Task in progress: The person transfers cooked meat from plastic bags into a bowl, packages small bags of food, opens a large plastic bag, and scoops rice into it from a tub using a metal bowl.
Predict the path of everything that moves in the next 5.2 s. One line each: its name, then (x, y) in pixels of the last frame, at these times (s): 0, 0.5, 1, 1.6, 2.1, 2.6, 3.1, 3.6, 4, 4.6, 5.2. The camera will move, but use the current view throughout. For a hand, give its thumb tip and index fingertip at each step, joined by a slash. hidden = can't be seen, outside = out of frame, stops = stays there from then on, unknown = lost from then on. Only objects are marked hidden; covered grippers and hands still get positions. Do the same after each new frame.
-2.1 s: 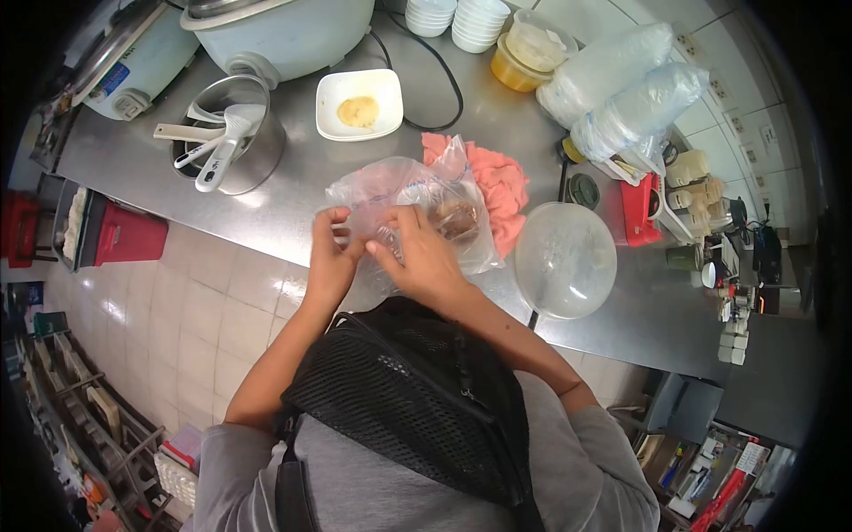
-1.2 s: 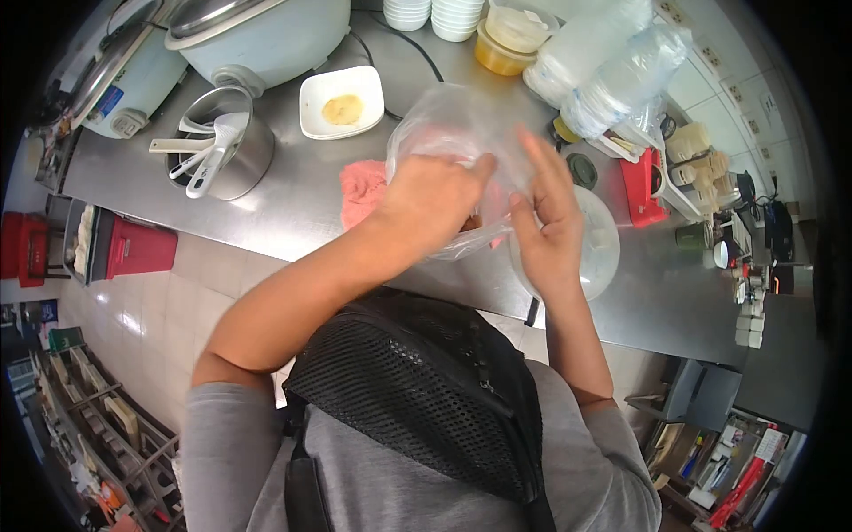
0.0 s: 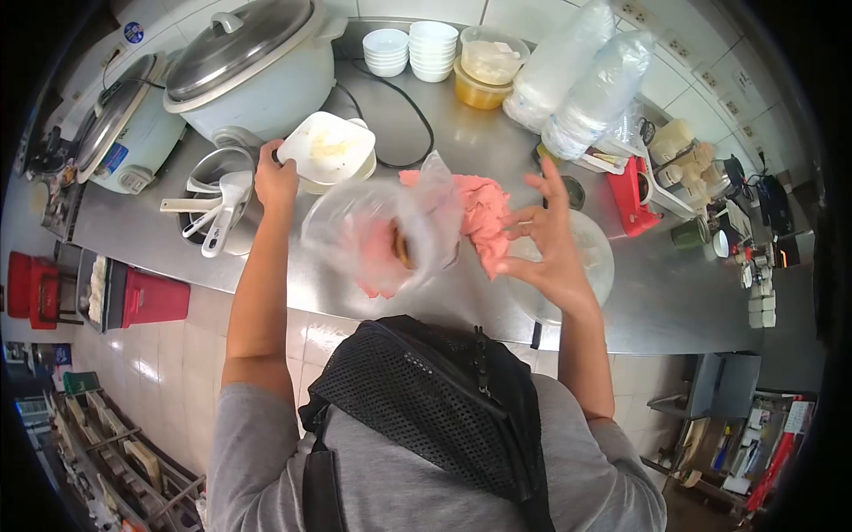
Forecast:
clear plastic bag with cooked meat: (386, 233) (396, 210) (535, 175) (534, 246) (457, 219) (497, 273) (625, 400) (608, 485) (601, 478) (595, 354) hidden
left hand: (288, 164)/(282, 145) (339, 208)/(342, 162) (535, 217)/(537, 196) (603, 200)/(624, 157) (442, 221)/(463, 208) (504, 246)/(511, 238) (606, 385)/(613, 382) (597, 464)/(606, 447) (576, 470)/(582, 441) (557, 423)/(579, 397) (453, 407)/(463, 387)
right hand: (492, 268)/(543, 166) (423, 209)/(420, 194) (456, 263)/(463, 219) (502, 211)/(492, 226) (482, 190)/(488, 177) (523, 250)/(527, 246) (621, 382)/(628, 365) (607, 475)/(609, 469) (602, 476)/(604, 470) (592, 349)/(588, 342) (500, 413)/(508, 411)

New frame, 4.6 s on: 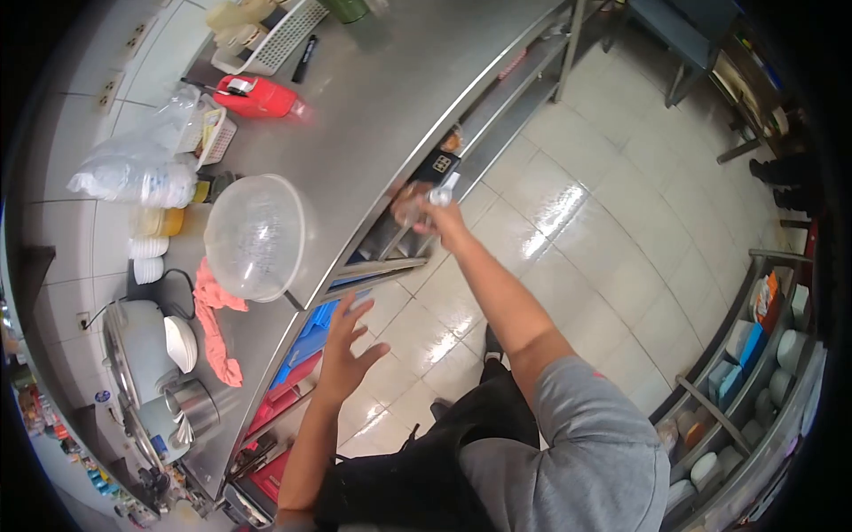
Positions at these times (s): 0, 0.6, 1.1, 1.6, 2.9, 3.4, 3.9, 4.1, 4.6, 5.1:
white square dish with sauce residue: (180, 343) (180, 343) (180, 343) (178, 353) (203, 384) stops
left hand: (387, 350)/(371, 305) (300, 416)/(294, 395) (184, 384)/(181, 380) (185, 374)/(189, 366) (244, 473)/(244, 467) (266, 499)/(265, 495) (289, 527)/(284, 525) outside outside outside
right hand: (416, 200)/(426, 190) (483, 320)/(499, 303) (435, 276)/(458, 254) (164, 315)/(155, 312) (163, 406)/(156, 393) (183, 395)/(170, 383) (181, 492)/(181, 497) outside outside outside

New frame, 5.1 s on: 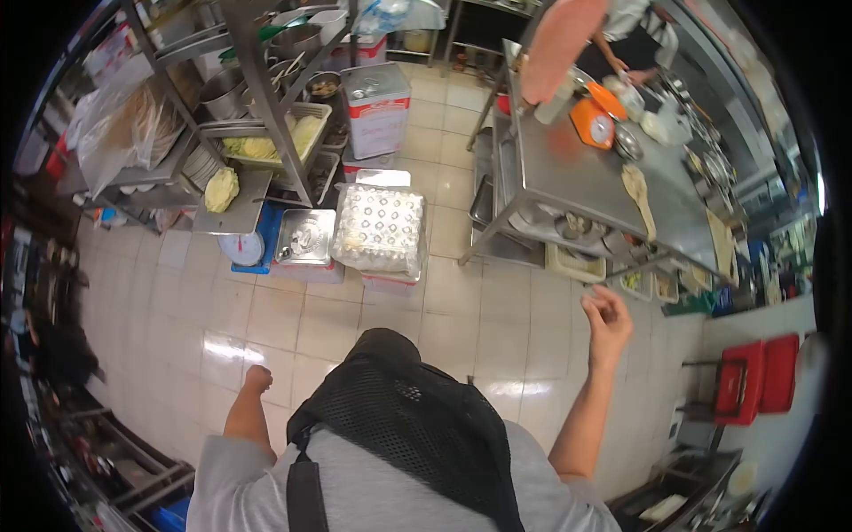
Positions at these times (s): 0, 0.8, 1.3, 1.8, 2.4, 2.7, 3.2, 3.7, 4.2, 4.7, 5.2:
large clear plastic bag with blue print: hidden hidden (417, 9) (416, 5) (398, 24) (324, 261) (448, 499) outside outside outside outside
left hand: (271, 381)/(271, 380) (313, 289)/(309, 290) (385, 293)/(382, 301) (394, 322)/(392, 329) (425, 432)/(423, 434) (417, 418)/(381, 437) (463, 484)/(457, 482) outside outside outside outside
right hand: (587, 302)/(595, 291) (446, 44)/(443, 39) (434, 14)/(434, 13) (435, 3)/(439, 7) (411, 86)/(414, 80) (354, 352)/(348, 342) (472, 477)/(455, 506) (456, 529)/outside outside outside outside

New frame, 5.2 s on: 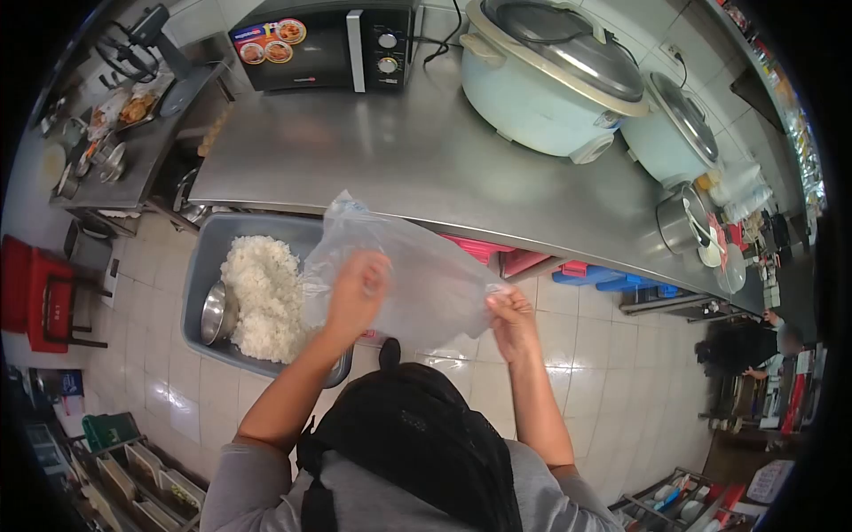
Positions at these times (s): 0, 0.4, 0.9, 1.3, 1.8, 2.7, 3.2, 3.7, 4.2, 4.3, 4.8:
large clear plastic bag with blue print: (403, 277) (404, 298) (452, 367) (436, 384) (386, 332) (369, 397) (387, 408) (383, 412) (372, 415) (368, 416) (364, 414)
left hand: (388, 285)/(381, 259) (430, 354)/(430, 348) (384, 317)/(385, 320) (446, 377)/(442, 363) (318, 275)/(326, 269) (329, 346)/(334, 349) (281, 267)/(296, 271) (239, 273)/(249, 266) (229, 260)/(237, 253) (230, 262)/(237, 254) (226, 272)/(236, 266)
right hand: (489, 300)/(494, 288) (445, 352)/(443, 346) (521, 372)/(524, 360) (473, 376)/(475, 365) (402, 410)/(411, 400) (398, 453)/(396, 439) (394, 470)/(398, 459) (377, 466)/(385, 456) (375, 466)/(383, 454) (370, 464)/(377, 455) (370, 460)/(375, 450)

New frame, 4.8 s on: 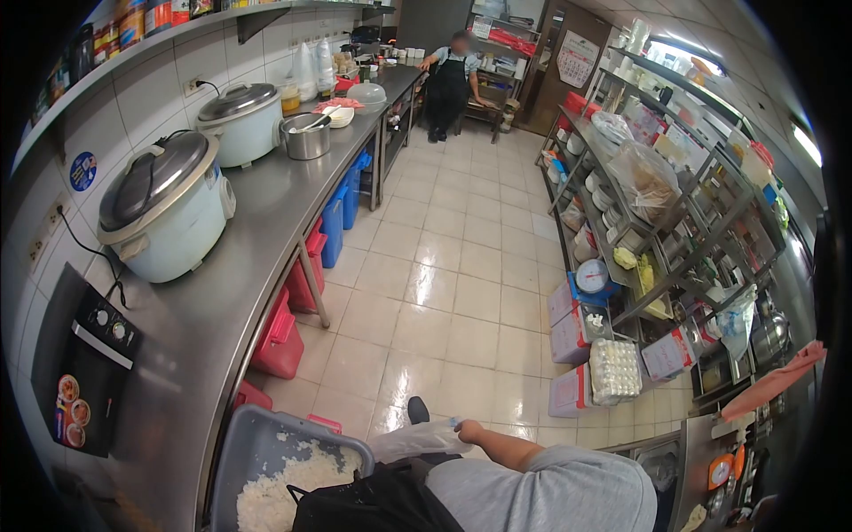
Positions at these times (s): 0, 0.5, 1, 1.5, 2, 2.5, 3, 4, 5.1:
large clear plastic bag with blue print: (415, 440) (418, 441) (422, 445) (422, 446) (416, 441) (422, 444) (413, 440) (385, 404) (222, 431)
metal bowl: hidden (257, 484) (260, 482) (270, 491) (247, 499) (256, 499) (277, 519) (301, 530) (288, 529)
left hand: outside/(258, 526) (243, 496)/(234, 476) (257, 503)/(239, 477) (254, 503)/(247, 482) (242, 513)/(228, 492) (245, 510)/(230, 495) outside/(258, 516) outside outside
right hand: (463, 436)/(453, 432) (459, 436)/(454, 433) (467, 441)/(456, 439) (474, 444)/(465, 440) (458, 436)/(448, 433) (473, 440)/(463, 436) (456, 431)/(444, 428) (432, 387)/(414, 366) (277, 418)/(259, 381)

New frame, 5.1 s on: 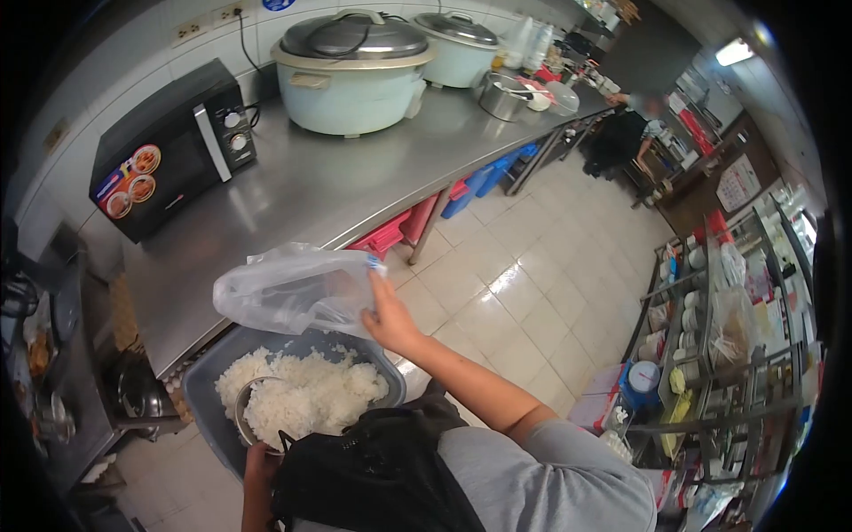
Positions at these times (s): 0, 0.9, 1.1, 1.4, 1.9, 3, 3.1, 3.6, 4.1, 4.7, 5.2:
large clear plastic bag with blue print: (300, 290) (258, 264) (250, 272) (242, 280) (251, 274) (226, 233) (217, 243) (222, 243) (224, 245) stops
metal bowl: (270, 414) (268, 411) (267, 406) (259, 391) (240, 325) (165, 294) (186, 343) (237, 384) (264, 390) (282, 410) (276, 419)
left hand: (271, 446)/(275, 435) (267, 446)/(273, 437) (264, 442)/(269, 429) (254, 424)/(262, 409) (236, 354)/(249, 342) (164, 338)/(138, 323) (188, 387)/(165, 374) (226, 403)/(219, 379) (241, 408)/(236, 383) (263, 429)/(251, 401) (263, 437)/(250, 408)
right hand: (366, 313)/(374, 269) (306, 280)/(317, 233) (305, 282)/(315, 229) (297, 285)/(301, 230) (314, 320)/(280, 286) (258, 243)/(273, 198) (257, 244)/(272, 199) (255, 248)/(271, 203) (256, 252)/(271, 206) (265, 252)/(276, 207) (266, 247)/(275, 203)

